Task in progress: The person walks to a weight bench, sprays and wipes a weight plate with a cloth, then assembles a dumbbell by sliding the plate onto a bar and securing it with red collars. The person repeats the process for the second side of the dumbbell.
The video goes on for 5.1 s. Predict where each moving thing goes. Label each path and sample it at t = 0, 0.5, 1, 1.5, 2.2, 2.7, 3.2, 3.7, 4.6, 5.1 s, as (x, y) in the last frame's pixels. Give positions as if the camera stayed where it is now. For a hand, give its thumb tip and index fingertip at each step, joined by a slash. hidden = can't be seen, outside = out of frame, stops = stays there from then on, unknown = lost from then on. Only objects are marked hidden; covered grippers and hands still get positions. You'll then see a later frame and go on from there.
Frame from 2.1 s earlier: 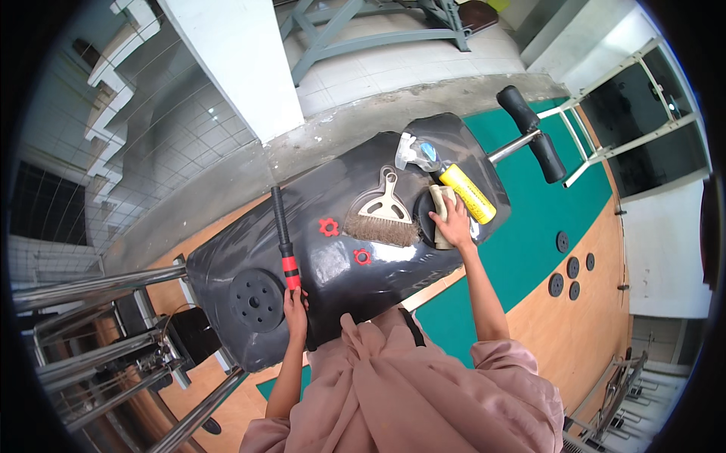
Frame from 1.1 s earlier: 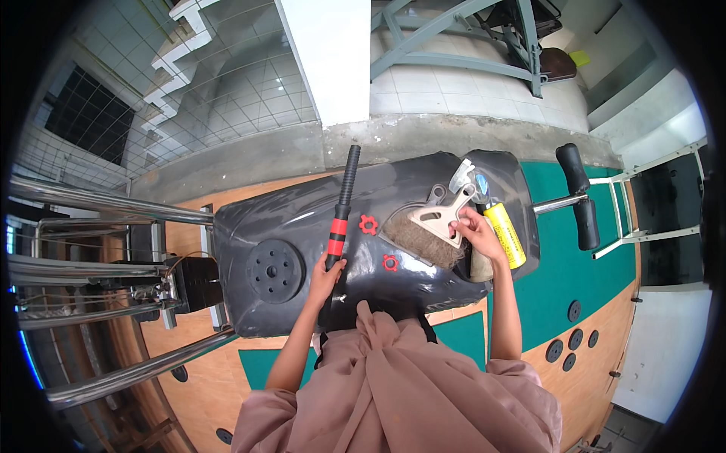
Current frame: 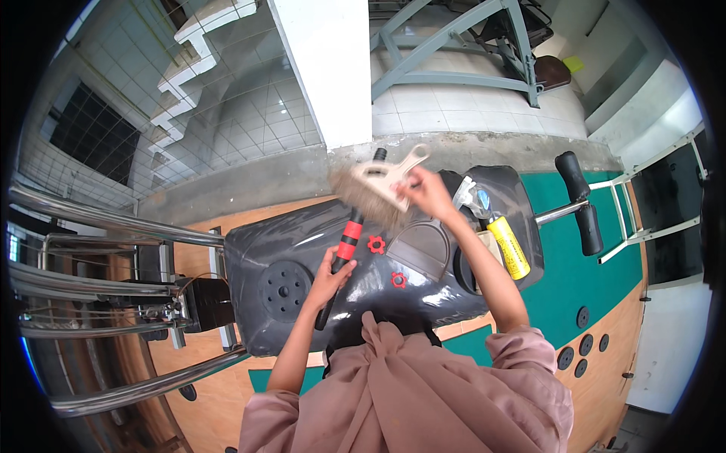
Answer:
black and red dumbbell bar: (349, 240) (345, 237) (349, 197) (306, 166) (345, 220) (314, 265) (313, 266) (335, 268) (344, 261) (325, 270)
beige hand brush: (378, 187) (419, 133) (372, 165) (349, 281) (377, 184) (452, 236) (424, 242) stops
left hand: (351, 260)/(346, 250) (334, 247)/(351, 247) (311, 208)/(345, 201) (287, 187)/(318, 178) (331, 231)/(347, 227) (306, 276)/(314, 264) (310, 278)/(311, 264) (336, 279)/(331, 269) (347, 276)/(335, 261) (333, 295)/(318, 274)
right hand: (397, 186)/(400, 177) (423, 148)/(430, 151) (397, 195)/(392, 182) (385, 276)/(374, 263) (400, 177)/(408, 177) (458, 238)/(459, 227) (437, 242)/(445, 224) (403, 251)/(408, 233) (472, 265)/(497, 244) (472, 272)/(497, 245)

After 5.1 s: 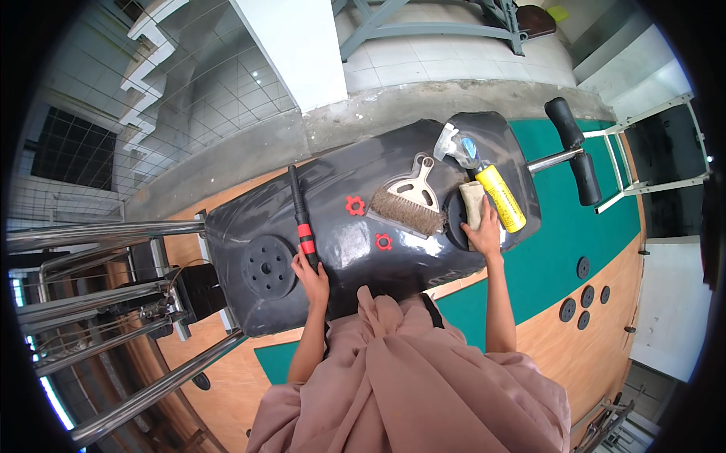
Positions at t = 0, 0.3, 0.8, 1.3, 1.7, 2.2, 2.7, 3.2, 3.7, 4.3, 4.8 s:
black and red dumbbell bar: (306, 239) (299, 240) (293, 241) (294, 242) (297, 231) (276, 205) (272, 186) (278, 171) (277, 188) (283, 185) (278, 200)
beige cloth: (472, 205) (482, 208) (508, 217) (430, 236) (285, 251) (242, 280) (227, 291) (209, 309) (189, 277) (175, 258) (185, 205)
left hand: (319, 264)/(300, 245) (317, 269)/(306, 250) (319, 273)/(303, 252) (323, 289)/(304, 281) (326, 298)/(310, 283) (248, 303)/(292, 273) (227, 300)/(281, 257) (215, 301)/(271, 244) (280, 288)/(263, 255) (260, 283)/(247, 261) (266, 287)/(250, 264)
right hand: (463, 226)/(488, 195) (476, 220)/(491, 198) (505, 226)/(506, 215) (436, 251)/(431, 230) (321, 268)/(299, 251) (308, 279)/(278, 271) (311, 284)/(272, 277) (308, 287)/(267, 284) (316, 247)/(268, 236) (304, 226)/(266, 207) (308, 185)/(280, 161)

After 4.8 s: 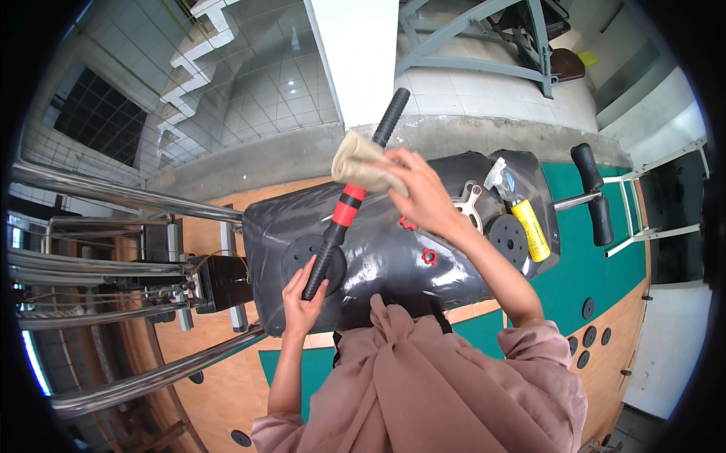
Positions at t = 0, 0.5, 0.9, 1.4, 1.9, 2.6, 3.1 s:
black and red dumbbell bar: (349, 200) (395, 210) (389, 182) (319, 151) (351, 234) (344, 240) (347, 241)
beige cloth: (365, 165) (340, 212) (393, 234) (362, 252) (455, 258) (455, 267) (467, 264)
left hand: (324, 282)/(312, 257) (333, 277)/(356, 267) (343, 254)/(357, 245) (322, 236)/(337, 236) (355, 285)/(346, 285) (362, 300)/(347, 294) (399, 248)/(388, 227)
right hand: (397, 189)/(377, 162) (366, 222)/(360, 201) (380, 249)/(376, 228) (368, 295)/(361, 267) (455, 278)/(448, 261) (454, 286)/(450, 264) (464, 283)/(462, 263)

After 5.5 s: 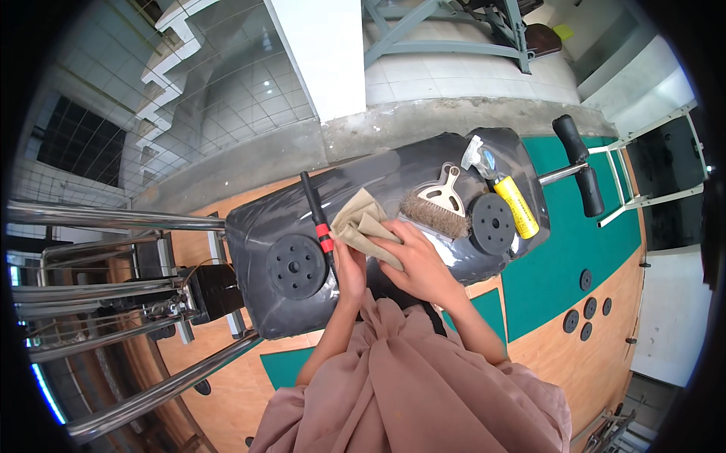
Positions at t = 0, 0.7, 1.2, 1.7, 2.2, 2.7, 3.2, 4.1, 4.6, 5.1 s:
beige cloth: (364, 226) (369, 214) (410, 244) (446, 248) (473, 256) (440, 233) (438, 218) (403, 198) (375, 236) (382, 236)
red star collar: hidden (328, 227) (326, 217) (343, 229) stops
red star collar: (411, 241) (411, 241) (411, 241) (411, 241) (411, 241) (411, 236) (381, 206) (374, 214) (349, 220) (342, 214)
left hand: (326, 233)/(346, 208) (304, 222)/(321, 199) (321, 212)/(322, 200) (349, 232)/(346, 223) (379, 241)/(374, 219) (410, 243)/(408, 226) (379, 218)/(368, 185) (377, 228)/(310, 169) (365, 240)/(333, 187) (358, 226)/(345, 199)
right hand: (382, 260)/(367, 233) (390, 250)/(373, 224) (411, 253)/(404, 237) (447, 251)/(442, 235) (474, 259)/(469, 247) (438, 247)/(437, 233) (434, 237)/(428, 219) (417, 241)/(406, 212) (399, 269)/(379, 245) (387, 255)/(377, 236)

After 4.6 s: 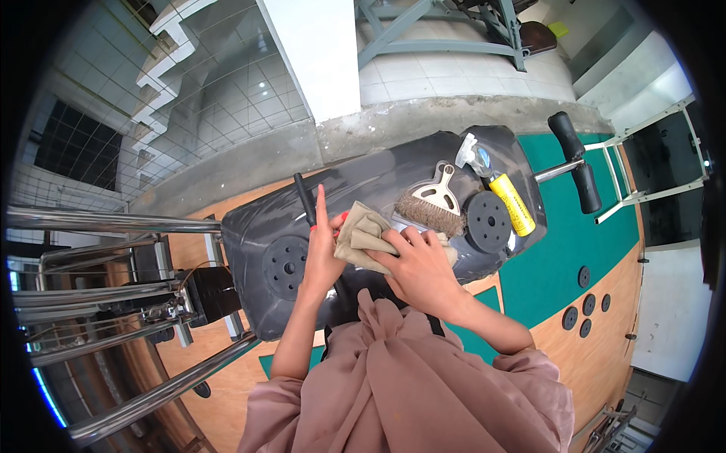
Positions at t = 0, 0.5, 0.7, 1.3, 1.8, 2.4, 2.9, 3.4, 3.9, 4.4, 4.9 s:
beige cloth: (368, 238) (375, 238) (402, 248) (452, 248) (418, 252) (391, 256) (410, 248) (423, 254) (429, 253) (431, 252) (431, 244)
red star collar: (341, 223) (334, 217) (342, 228) (343, 251) stops
clear spray bottle: (476, 156) (476, 156) (476, 156) (476, 156) (476, 156) (475, 151) (547, 236) (501, 288) (500, 280) (504, 291) (534, 231)
left hand: (358, 243)/(325, 189) (351, 229)/(338, 202) (352, 237)/(341, 220) (347, 261)/(339, 241) (418, 259)/(413, 243) (389, 249)/(387, 241) (407, 238)/(406, 231) (435, 256)/(421, 241) (441, 255)/(428, 240) (444, 254)/(431, 240) (444, 246)/(429, 232)
right hand: (393, 272)/(372, 247) (381, 257)/(369, 239) (405, 258)/(395, 243) (452, 252)/(446, 235) (420, 265)/(426, 242) (467, 160)/(477, 138) (580, 210)/(563, 198) (501, 252)/(495, 253) (500, 244)/(493, 244) (517, 257)/(510, 256) (537, 216)/(546, 201)

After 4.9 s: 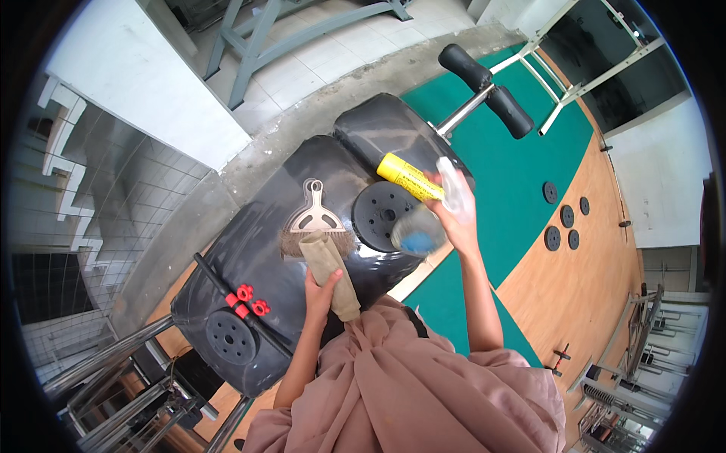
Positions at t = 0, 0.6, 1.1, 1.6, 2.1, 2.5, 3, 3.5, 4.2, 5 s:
beige cloth: (329, 273) (315, 275) (342, 251) (394, 197) (381, 197) (373, 198) (384, 200) (396, 246) (421, 223) (392, 209)
clear spray bottle: (429, 221) (354, 148) (346, 152) stops
left hand: (340, 272)/(325, 259) (326, 273)/(310, 263) (354, 250)/(336, 238) (391, 287)/(384, 256) (385, 292)/(384, 267) (385, 292)/(385, 270) (385, 292)/(385, 270) (381, 292)/(382, 268) stops
right hand: (426, 201)/(433, 177) (340, 158)/(333, 131) (357, 217)/(371, 191) (400, 211)/(399, 192) (384, 208)/(379, 189) (377, 213)/(370, 196) (390, 216)/(384, 197) (406, 254)/(399, 233) (423, 233)/(425, 214) (400, 223)/(395, 198)

